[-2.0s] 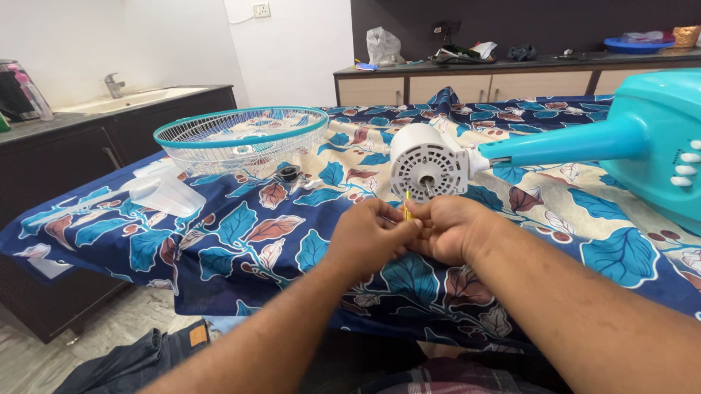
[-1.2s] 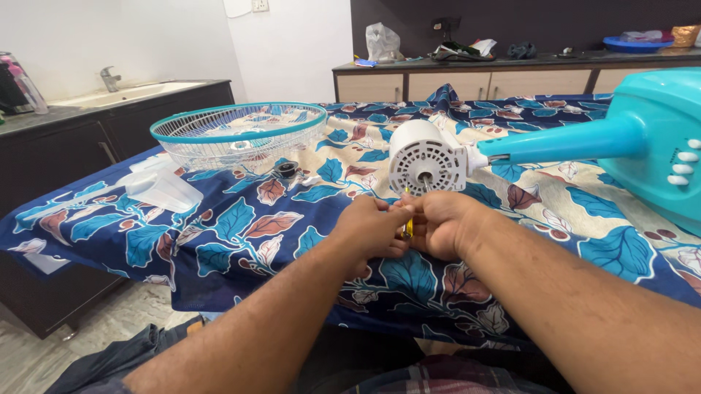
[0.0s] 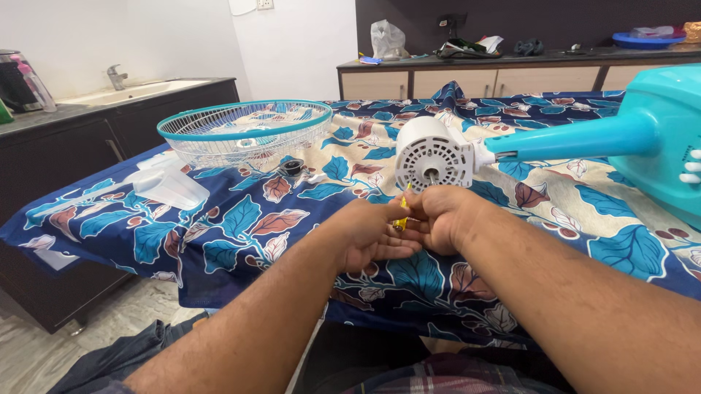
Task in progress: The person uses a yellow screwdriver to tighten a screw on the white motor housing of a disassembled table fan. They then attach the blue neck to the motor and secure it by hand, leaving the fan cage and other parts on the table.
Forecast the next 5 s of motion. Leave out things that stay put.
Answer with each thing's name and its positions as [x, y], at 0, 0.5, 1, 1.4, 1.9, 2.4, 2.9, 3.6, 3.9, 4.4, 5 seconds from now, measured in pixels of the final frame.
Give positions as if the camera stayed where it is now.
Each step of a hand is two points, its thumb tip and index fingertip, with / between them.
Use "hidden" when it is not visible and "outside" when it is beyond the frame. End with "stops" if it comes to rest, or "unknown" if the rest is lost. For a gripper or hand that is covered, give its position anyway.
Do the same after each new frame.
yellow screwdriver: [403, 209] [404, 201] [401, 185] [401, 188] [402, 195] [400, 185] [400, 184] [400, 182] hidden hidden hidden
left hand: [404, 205]/[411, 225] [408, 207]/[411, 222] [403, 188]/[391, 201] [411, 197]/[389, 209] [405, 185]/[412, 190] [396, 174]/[406, 192] [409, 181]/[418, 196] [400, 178]/[409, 176] [410, 187]/[414, 192] [401, 201]/[397, 198] [407, 187]/[414, 191]
right hand: [407, 191]/[396, 201] [435, 162]/[422, 191] [426, 176]/[429, 199] [427, 175]/[433, 199] [427, 176]/[434, 201] [427, 176]/[431, 200] [424, 175]/[428, 200] [424, 177]/[425, 197] [422, 175]/[424, 200] [426, 177]/[430, 200] [424, 177]/[424, 201]

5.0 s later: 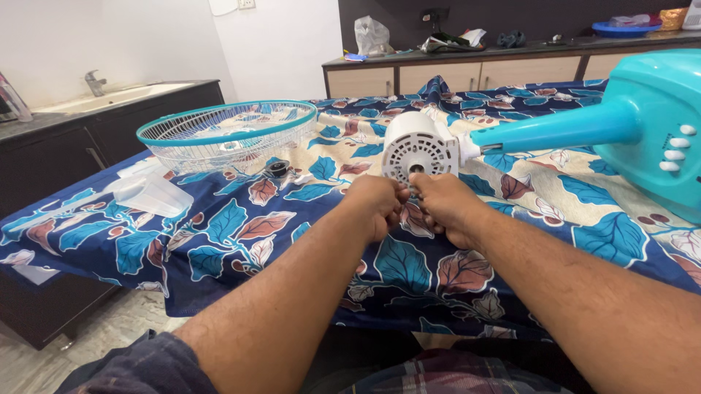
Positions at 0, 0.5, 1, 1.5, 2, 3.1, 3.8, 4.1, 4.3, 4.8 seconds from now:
yellow screwdriver: hidden hidden hidden hidden [410, 186] [444, 183] [438, 197] [439, 181] [439, 179] [446, 196]
left hand: [398, 185]/[404, 189] [390, 191]/[384, 190] [397, 180]/[403, 177] [394, 182]/[396, 194] [384, 168]/[397, 165] [420, 173]/[427, 187] [419, 170]/[427, 186] [421, 171]/[428, 187] stops
right hand: [413, 175]/[413, 199] [413, 174]/[418, 196] [411, 177]/[406, 198] [413, 174]/[418, 199] [395, 188]/[402, 208] [449, 188]/[453, 196] [435, 192]/[418, 200] [439, 181]/[433, 200] [438, 179]/[436, 192] [439, 172]/[437, 182]

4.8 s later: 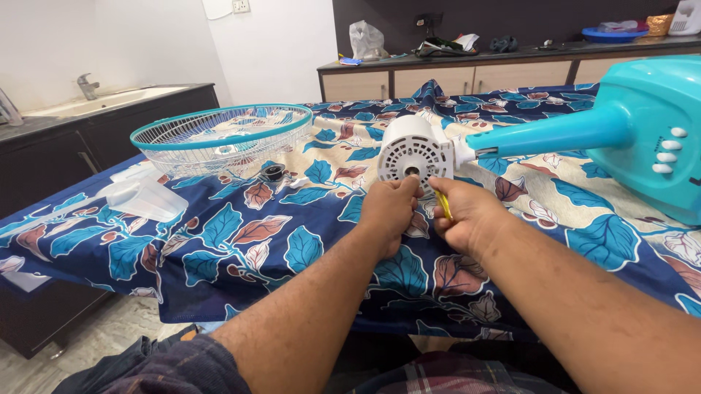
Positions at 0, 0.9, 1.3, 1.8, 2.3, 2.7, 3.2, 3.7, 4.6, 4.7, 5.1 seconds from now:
yellow screwdriver: [442, 200] [443, 198] [440, 197] [437, 200] [420, 213] [421, 206] [424, 209] [423, 202] [429, 206] [430, 207] [421, 177]
left hand: [417, 181]/[423, 196] [416, 182]/[422, 196] [415, 181]/[422, 195] [409, 175]/[420, 192] [394, 181]/[406, 177] [399, 180]/[418, 169] [393, 179]/[415, 173] [405, 173]/[415, 181] stops
right hand: [435, 177]/[433, 187] [434, 175]/[437, 190] [445, 178]/[432, 191] [443, 179]/[422, 193] [414, 203]/[411, 208] [416, 195]/[408, 200] [420, 195]/[413, 203] [420, 192]/[414, 194] [420, 185]/[418, 187] [419, 182]/[415, 189] [420, 173]/[415, 181]

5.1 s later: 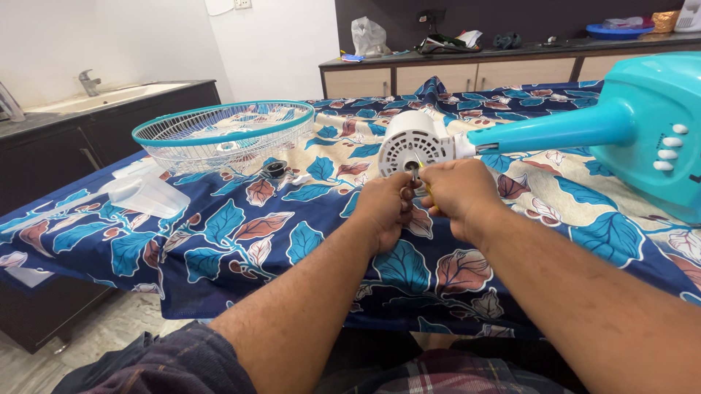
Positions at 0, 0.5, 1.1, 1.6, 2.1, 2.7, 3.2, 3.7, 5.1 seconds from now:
left hand: [408, 175]/[414, 182] [413, 176]/[413, 185] [414, 178]/[409, 187] [441, 188]/[419, 161] [442, 189]/[418, 162] [440, 190]/[420, 163] [439, 191]/[417, 164] [426, 187]/[413, 166] [425, 185]/[413, 158]
right hand: [421, 171]/[417, 179] [419, 168]/[418, 177] [423, 158]/[419, 171] [422, 154]/[412, 162] [423, 153]/[413, 164] [422, 155]/[414, 164] [422, 155]/[415, 165] [415, 156]/[412, 171] [412, 157]/[404, 174]

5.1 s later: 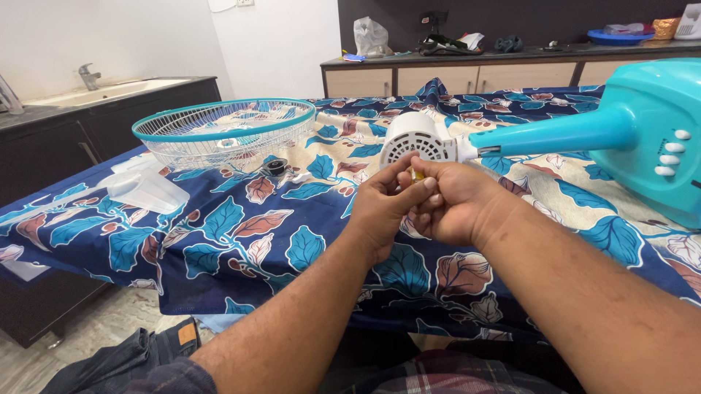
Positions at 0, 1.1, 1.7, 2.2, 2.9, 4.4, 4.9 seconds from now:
yellow screwdriver: [417, 175] [244, 193] [252, 192] stops
white fan motor housing: [417, 147] [417, 147] [417, 147] [430, 152] [397, 124] [390, 126] [390, 126]
turquoise fan base with neck: [632, 131] [632, 131] [632, 131] [617, 139] [557, 116] [544, 111] [544, 111]
small white plastic knob: [301, 176] [301, 176] [301, 176] [301, 176] [301, 176] [345, 152] [465, 178]
left hand: [429, 187]/[418, 159] [254, 208]/[250, 188] [372, 157]/[373, 177] [429, 173]/[435, 186] [396, 149]/[394, 153] [252, 177]/[236, 181] [234, 184]/[227, 183]
right hand: [417, 159]/[409, 175] [284, 226]/[294, 193] [429, 134]/[435, 133] [563, 127]/[543, 158] [492, 106]/[475, 115] [345, 142]/[341, 135] [466, 169]/[458, 173]

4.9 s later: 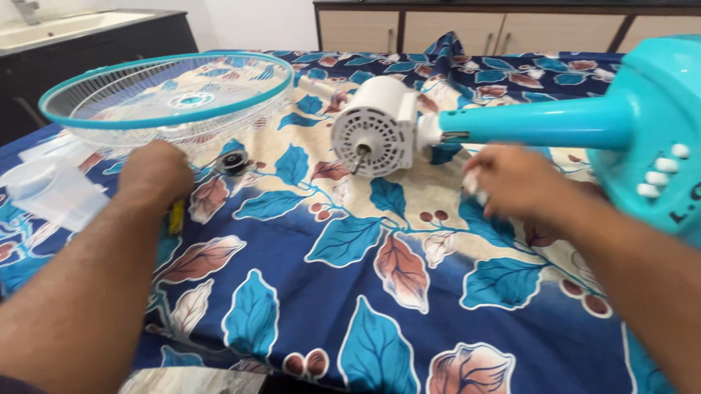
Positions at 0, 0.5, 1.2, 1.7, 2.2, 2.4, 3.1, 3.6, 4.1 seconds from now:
white fan motor housing: [375, 128] [375, 128] [375, 128] [375, 128] [375, 124] [374, 126] [366, 131] [354, 186] [353, 189]
turquoise fan base with neck: [628, 124] [628, 124] [628, 124] [628, 124] [615, 120] [614, 123] [617, 107] [623, 122] [609, 118]
small white plastic knob: [473, 184] [467, 218] hidden hidden [476, 209] stops
long metal screw: hidden hidden [178, 154] [264, 108] hidden hidden hidden hidden [485, 144]
left hand: [186, 173]/[180, 171] [195, 180]/[175, 179] [194, 170]/[184, 159] [280, 120]/[267, 106] [366, 134]/[327, 103] [362, 146]/[348, 110] [375, 172]/[345, 129] [377, 211]/[331, 168] [408, 136]/[373, 109]
right hand: [475, 174]/[465, 175] [458, 206]/[464, 199] [386, 208]/[407, 192] [372, 167]/[383, 159] [539, 111]/[514, 134] [541, 101]/[527, 126] [536, 92]/[519, 107] [543, 120]/[512, 150] [474, 159]/[466, 173]

